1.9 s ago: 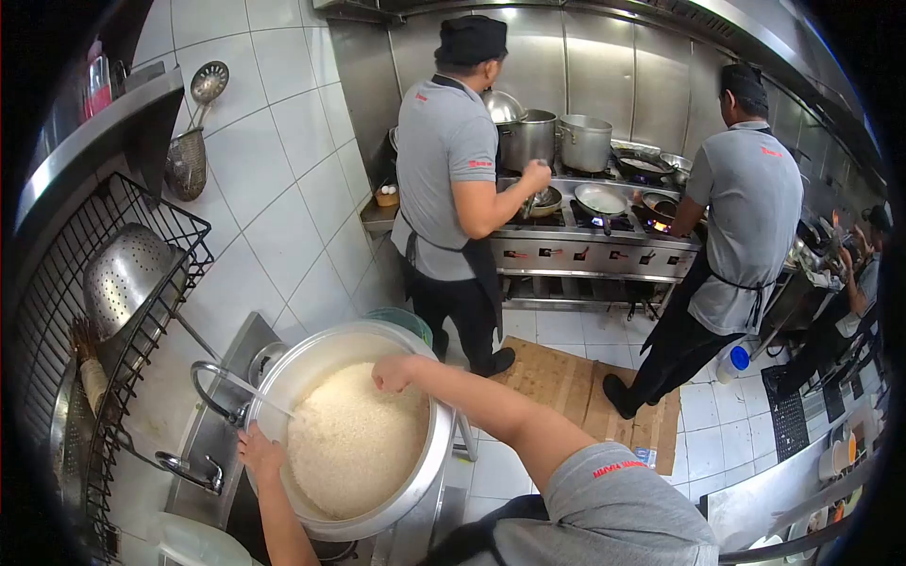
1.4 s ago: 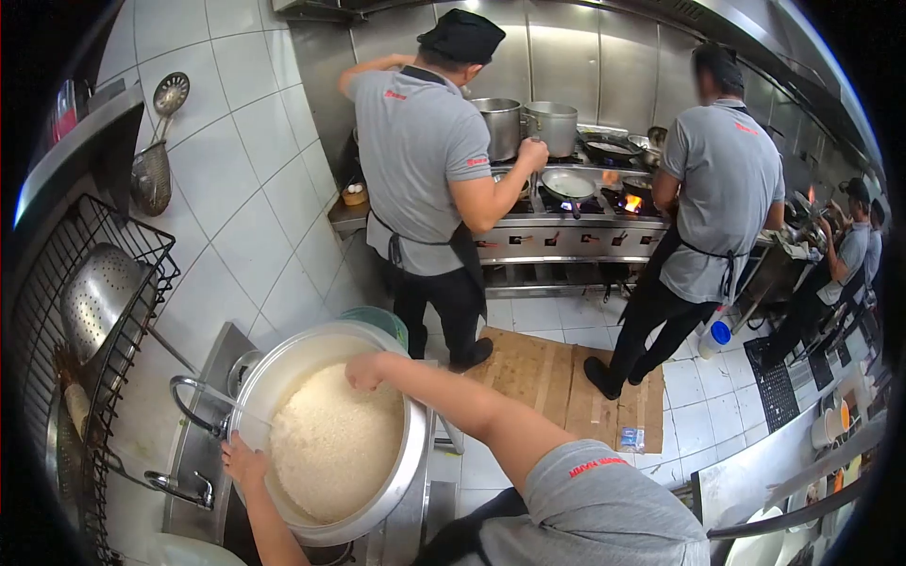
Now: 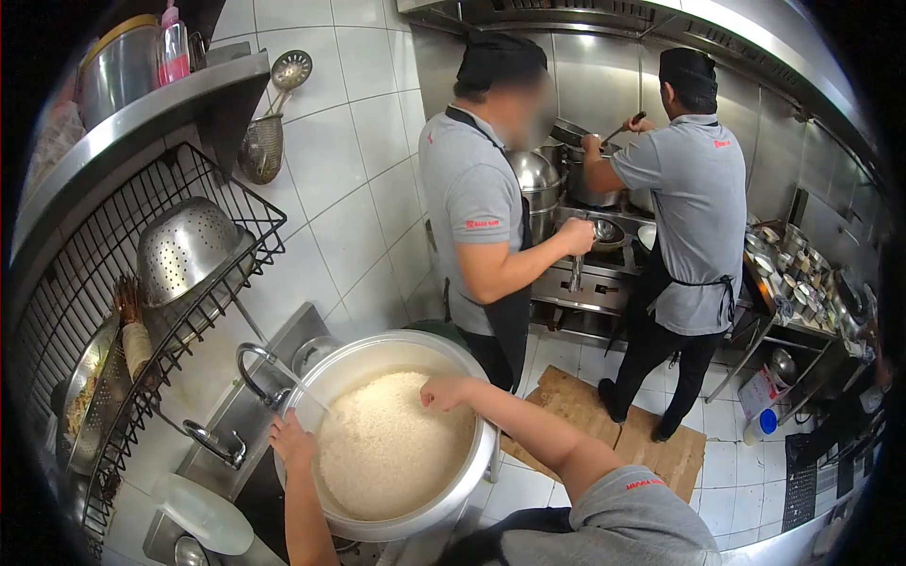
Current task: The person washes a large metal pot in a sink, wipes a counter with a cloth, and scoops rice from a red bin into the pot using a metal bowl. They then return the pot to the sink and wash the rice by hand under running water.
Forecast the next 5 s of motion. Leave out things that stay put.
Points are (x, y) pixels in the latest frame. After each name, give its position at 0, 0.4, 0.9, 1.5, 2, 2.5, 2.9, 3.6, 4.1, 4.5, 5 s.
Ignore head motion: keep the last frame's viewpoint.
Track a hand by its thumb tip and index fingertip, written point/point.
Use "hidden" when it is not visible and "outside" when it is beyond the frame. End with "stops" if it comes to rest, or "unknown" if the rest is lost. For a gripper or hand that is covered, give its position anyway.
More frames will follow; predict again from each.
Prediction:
left hand: (306, 437)/(288, 410) (307, 437)/(289, 411) (307, 436)/(289, 411) (309, 437)/(299, 421) (307, 437)/(298, 423) (308, 433)/(300, 420) (182, 485)/(173, 476) (229, 521)/(200, 547) (240, 520)/(214, 544) (337, 513)/(305, 506) (336, 513)/(302, 508)
right hand: (434, 406)/(428, 406) (433, 406)/(428, 404) (438, 403)/(430, 403) (434, 406)/(431, 402) (434, 404)/(431, 402) (434, 403)/(434, 402) (431, 405)/(430, 403) (433, 406)/(430, 403) (433, 406)/(433, 405) (408, 403)/(406, 401) (337, 437)/(342, 437)

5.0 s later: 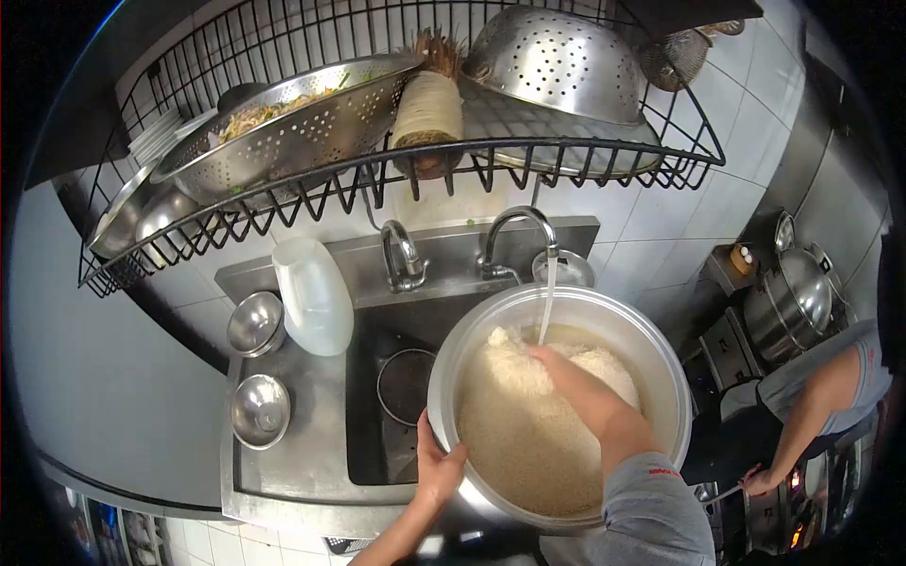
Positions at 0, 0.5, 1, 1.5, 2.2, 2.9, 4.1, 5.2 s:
large metal pot of rice: (558, 406) (555, 413) (554, 388) (461, 353) (456, 354) (470, 343) (557, 411) (554, 408)
right hand: (513, 353)/(514, 354) (542, 368)/(531, 373) (472, 444)/(473, 438) (370, 442)/(371, 431) (357, 446)/(357, 437) (369, 439)/(368, 430) (502, 428)/(504, 417) (551, 403)/(545, 411)

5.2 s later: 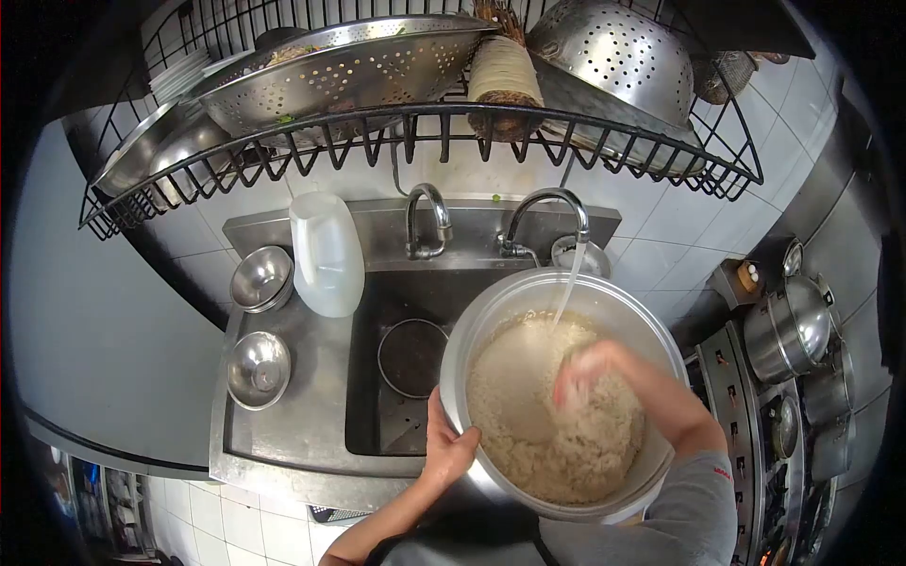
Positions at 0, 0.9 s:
right hand: (560, 388)/(552, 395) (552, 343)/(549, 338)

